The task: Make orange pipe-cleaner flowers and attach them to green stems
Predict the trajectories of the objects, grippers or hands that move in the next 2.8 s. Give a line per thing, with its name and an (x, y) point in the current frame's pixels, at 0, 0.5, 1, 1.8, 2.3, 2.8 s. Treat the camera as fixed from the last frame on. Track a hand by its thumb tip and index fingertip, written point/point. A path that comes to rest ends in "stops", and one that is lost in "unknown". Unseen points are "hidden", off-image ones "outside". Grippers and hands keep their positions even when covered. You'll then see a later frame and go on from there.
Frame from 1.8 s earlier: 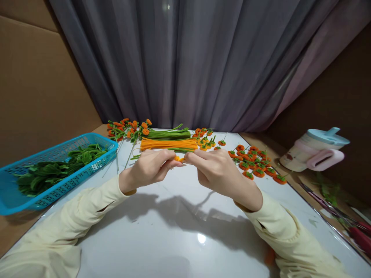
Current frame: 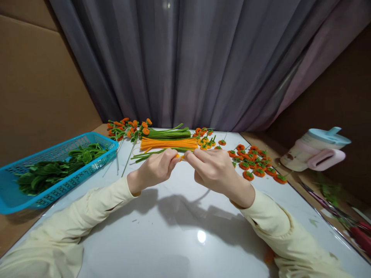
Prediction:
long orange pipe cleaner: (179, 157) (181, 151) (183, 152) (187, 168) (253, 218) (269, 231)
thin wooden stick: hidden hidden hidden (198, 173) (217, 193) (222, 197)
left hand: (178, 160)/(181, 158) (182, 138)/(175, 161) (181, 150)/(175, 161) (181, 166)/(178, 173) (186, 180)/(186, 183) (189, 188)/(188, 183)
right hand: (199, 158)/(192, 162) (193, 154)/(191, 153) (199, 152)/(193, 158) (200, 165)/(199, 173) (196, 172)/(191, 182) (193, 182)/(190, 190)

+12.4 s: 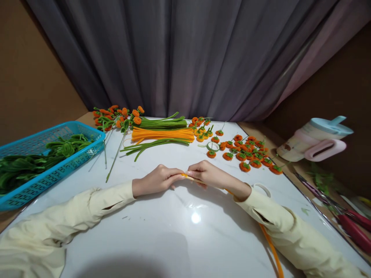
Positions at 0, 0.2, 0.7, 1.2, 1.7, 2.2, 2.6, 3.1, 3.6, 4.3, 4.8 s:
long orange pipe cleaner: (271, 246) (270, 247) (271, 247) (270, 248) (270, 250) (268, 249) (269, 250) (261, 231) (260, 235) stops
thin wooden stick: (194, 180) (190, 174) (189, 173) (188, 178) (188, 176) (187, 172) (186, 177) (207, 197) (204, 209) (198, 203) (200, 209)
left hand: (182, 177)/(188, 178) (183, 170)/(187, 177) (185, 166)/(183, 178) (183, 178)/(180, 185) (184, 179)/(183, 181) (181, 158)/(182, 180) (184, 165)/(180, 180) (185, 180)/(181, 192) (175, 193)/(181, 199) (177, 189)/(173, 189) (180, 180)/(170, 189)
right hand: (186, 172)/(195, 183) (187, 170)/(193, 178) (186, 167)/(193, 178) (184, 172)/(192, 183) (185, 172)/(193, 182) (187, 168)/(192, 178) (183, 171)/(188, 182) (189, 184)/(190, 196) (187, 196)/(188, 208) (185, 192)/(189, 204) (184, 189)/(183, 201)

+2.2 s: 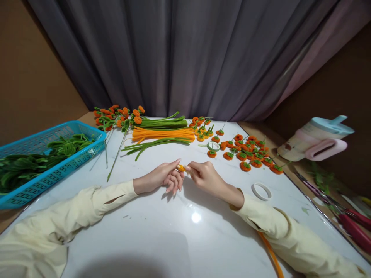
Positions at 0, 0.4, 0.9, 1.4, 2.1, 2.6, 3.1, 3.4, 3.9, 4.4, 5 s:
long orange pipe cleaner: (268, 247) (270, 248) (262, 230) (260, 233) (261, 235) (260, 234) (252, 227) (251, 226) (248, 224) (246, 224) (240, 219)
thin wooden stick: (187, 171) (186, 176) (208, 196) (205, 208) (199, 202) (200, 208) (205, 205) (209, 198) (208, 167) (205, 163) (202, 171)
left hand: (182, 158)/(183, 179) (185, 164)/(180, 179) (185, 179)/(182, 191) (176, 192)/(182, 198) (178, 188)/(174, 188) (181, 179)/(171, 188) (183, 174)/(176, 186) (186, 172)/(181, 183) (187, 167)/(180, 175) (187, 166)/(187, 160) (179, 167)/(184, 169)
right hand: (187, 168)/(192, 177) (183, 170)/(189, 181) (190, 183)/(191, 195) (188, 195)/(189, 207) (186, 191)/(189, 203) (184, 188)/(184, 200) (185, 182)/(186, 192) (186, 179)/(190, 190) (187, 171)/(190, 183) (185, 170)/(185, 183) (182, 172)/(186, 185)

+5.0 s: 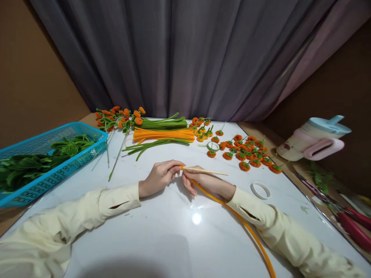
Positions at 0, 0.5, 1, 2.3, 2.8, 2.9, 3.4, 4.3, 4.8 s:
long orange pipe cleaner: (239, 217) (232, 218) (234, 217) (240, 220) (235, 221) (234, 220) (231, 217) (234, 219) (235, 219)
thin wooden stick: (202, 171) (193, 162) (187, 167) (198, 213) (208, 181) (207, 175) (203, 169) (196, 163) (196, 164)
left hand: (179, 167)/(184, 168) (177, 161)/(180, 159) (176, 162)/(176, 167) (182, 185)/(174, 189) (185, 168)/(179, 173) (184, 166)/(184, 166) (183, 161)/(182, 168) (179, 159)/(182, 162) (177, 161)/(181, 163)
right hand: (182, 172)/(186, 185) (178, 174)/(180, 183) (181, 178)/(183, 188) (185, 182)/(192, 191) (185, 171)/(189, 180) (184, 169)/(187, 179) (182, 168)/(184, 180) (180, 166)/(177, 173) (179, 166)/(175, 176)

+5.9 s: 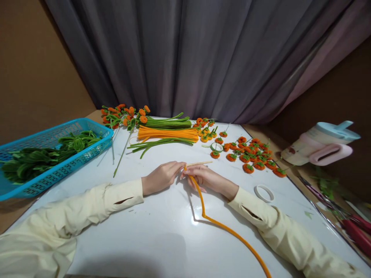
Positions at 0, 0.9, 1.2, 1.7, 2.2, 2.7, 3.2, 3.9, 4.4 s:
long orange pipe cleaner: (220, 225) (223, 223) (225, 221) (239, 218) (235, 213) (222, 216) (224, 215) (245, 197) (233, 191)
thin wooden stick: (197, 164) (190, 168) (191, 167) (200, 198) (206, 189) (199, 161) (192, 166) (194, 167) (196, 163)
left hand: (179, 171)/(188, 167) (175, 169)/(184, 168) (175, 168)/(183, 167) (181, 177)/(187, 182) (187, 173)/(189, 170) (183, 162)/(183, 164) (179, 162)/(182, 164) (177, 159)/(178, 166) (178, 159)/(178, 164)
right hand: (185, 171)/(183, 179) (191, 174)/(187, 181) (192, 172)/(187, 178) (194, 178)/(192, 185) (191, 184)/(192, 188) (183, 170)/(183, 180) (183, 175)/(183, 184) (193, 157)/(189, 160) (186, 153)/(188, 157)

